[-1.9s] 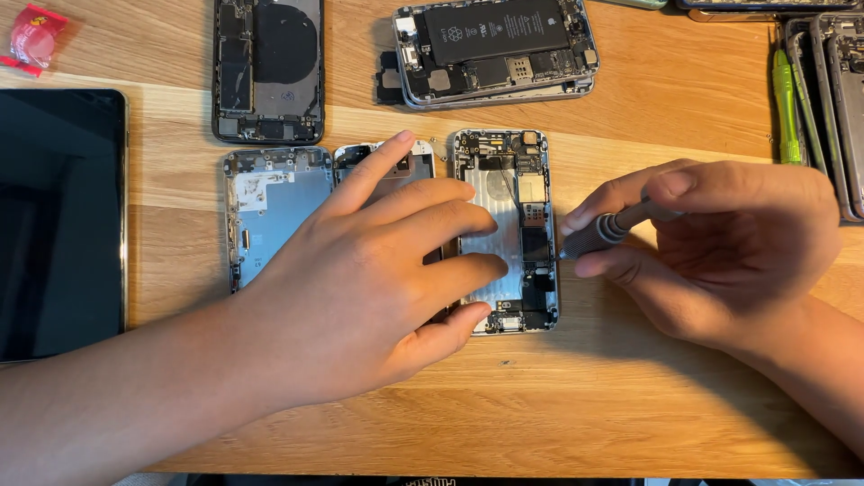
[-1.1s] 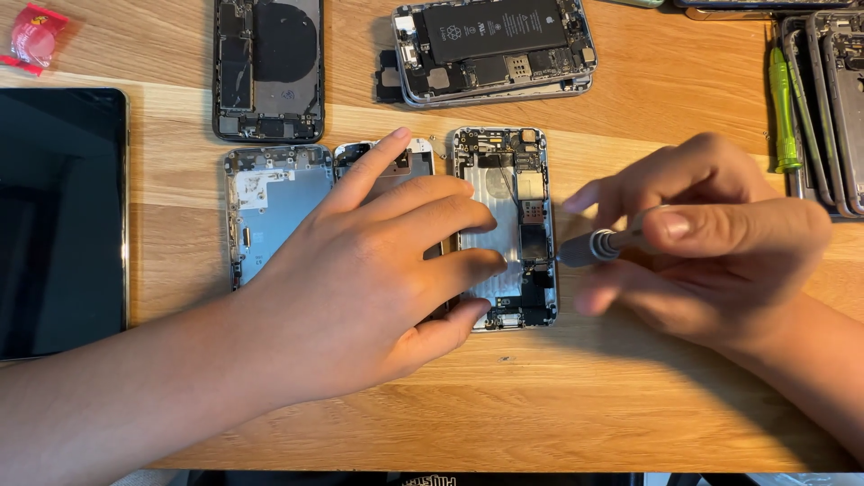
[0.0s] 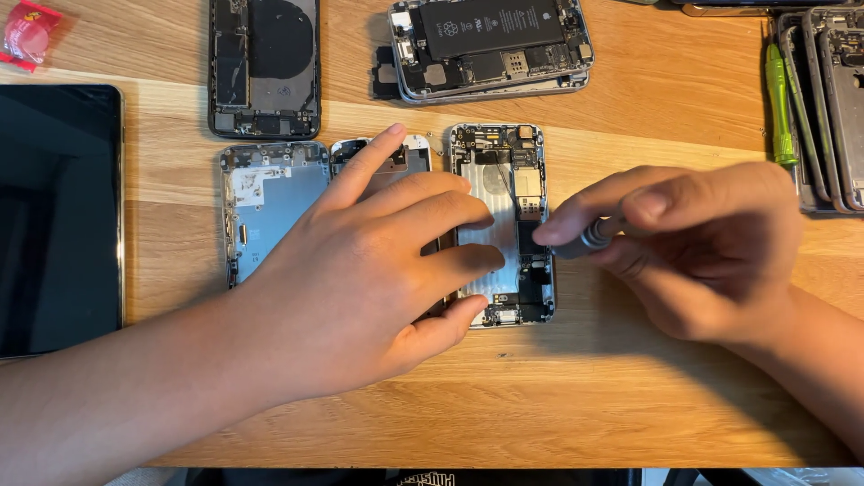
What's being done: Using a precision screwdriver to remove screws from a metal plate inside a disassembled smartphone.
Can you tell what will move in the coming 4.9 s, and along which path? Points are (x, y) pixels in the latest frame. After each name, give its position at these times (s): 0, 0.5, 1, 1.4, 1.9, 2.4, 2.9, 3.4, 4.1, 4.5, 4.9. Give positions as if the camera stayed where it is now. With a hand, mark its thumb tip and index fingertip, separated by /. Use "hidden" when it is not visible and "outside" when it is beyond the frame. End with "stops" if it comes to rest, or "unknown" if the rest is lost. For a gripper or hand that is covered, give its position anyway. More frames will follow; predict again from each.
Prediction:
gray precision screwdriver: (597, 234) (593, 226) (595, 222) (598, 222) (635, 147) (568, 61) (525, 85) (524, 88) (528, 99) (523, 112) (521, 136)
open phone chassis with logic board and empty silver battery bay: (501, 225) (501, 225) (501, 225) (502, 225) (502, 236) (518, 257) (514, 253) stops
left hand: (479, 299)/(486, 276) (480, 298)/(490, 277) (478, 298)/(488, 277) (480, 296)/(489, 276) (480, 328)/(497, 291) (491, 342)/(490, 307) (490, 334)/(484, 304) (488, 335)/(486, 302) (485, 331)/(482, 304) (486, 334)/(479, 304) (487, 332)/(475, 306)
right hand: (606, 248)/(644, 205) (582, 251)/(637, 189) (582, 250)/(639, 180) (585, 253)/(644, 178) (609, 189)/(734, 85) (541, 108)/outside (512, 136)/(566, 23) (510, 137)/(565, 23) (518, 146)/(569, 38) (511, 161)/(562, 54) (508, 172)/(559, 96)

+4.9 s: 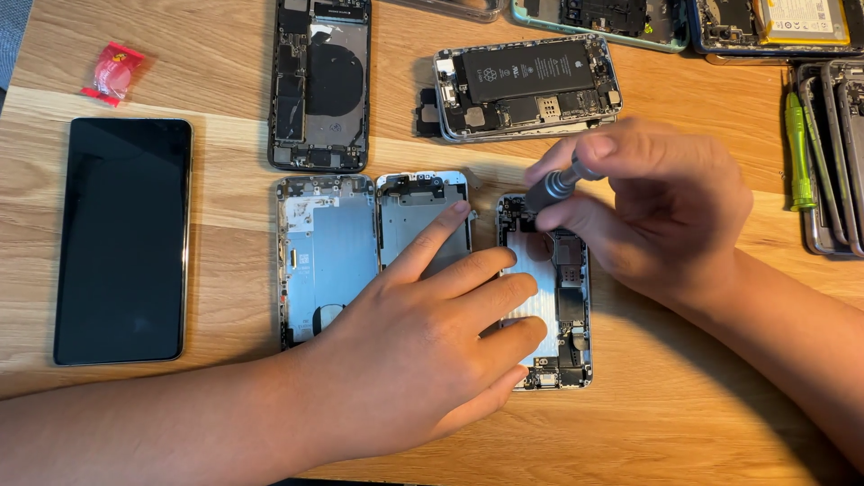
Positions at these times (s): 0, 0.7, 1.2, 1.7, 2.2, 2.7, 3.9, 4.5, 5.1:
gray precision screwdriver: (558, 184) (564, 185) (562, 191) (549, 205) (602, 270) (585, 271) (614, 271) (615, 277) (619, 282)
open phone chassis with logic board and empty silver battery bay: (544, 290) (544, 292) (544, 294) (545, 298) (540, 273) stops
left hand: (518, 364)/(509, 340) (519, 364)/(512, 340) (520, 370)/(511, 339) (521, 405)/(518, 303) (509, 380)/(522, 272) (510, 376)/(517, 275) (526, 345)/(532, 335) (527, 346)/(529, 342) (527, 346)/(532, 345)
right hand: (541, 213)/(597, 154) (596, 200)/(603, 148) (582, 187)/(605, 158) (536, 222)/(590, 184) (592, 309)/(664, 230) (579, 311)/(632, 234) (596, 308)/(682, 225) (597, 313)/(689, 232) (600, 316)/(699, 237)

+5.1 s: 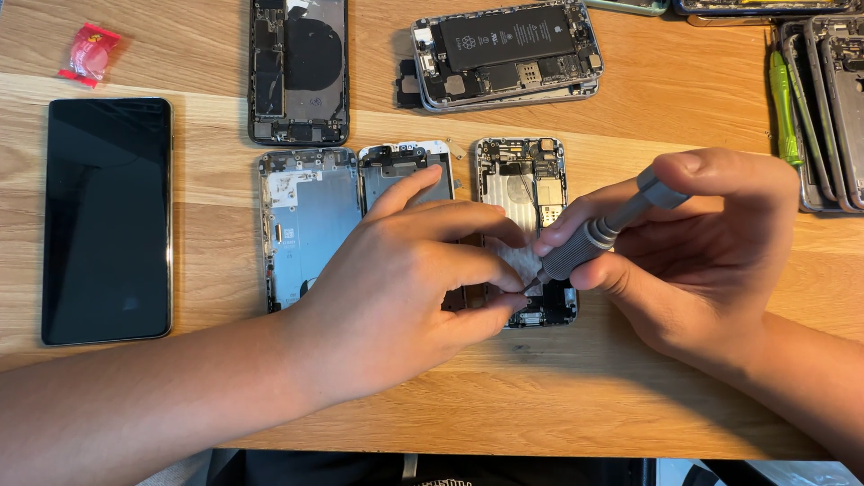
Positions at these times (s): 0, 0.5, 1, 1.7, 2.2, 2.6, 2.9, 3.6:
gray precision screwdriver: (601, 232) (600, 235) (604, 235) (613, 226) (669, 173) (648, 201) (644, 196) (635, 203)
left hand: (514, 306)/(520, 306) (513, 306)/(519, 306) (512, 304)/(519, 304) (513, 309)/(523, 296) (511, 322)/(491, 305) stops
right hand: (585, 270)/(677, 178) (585, 277)/(673, 184) (587, 277)/(684, 183) (597, 268)/(693, 169) (644, 216)/(750, 102) (626, 231)/(715, 153) (624, 226)/(708, 154) (620, 234)/(696, 163)

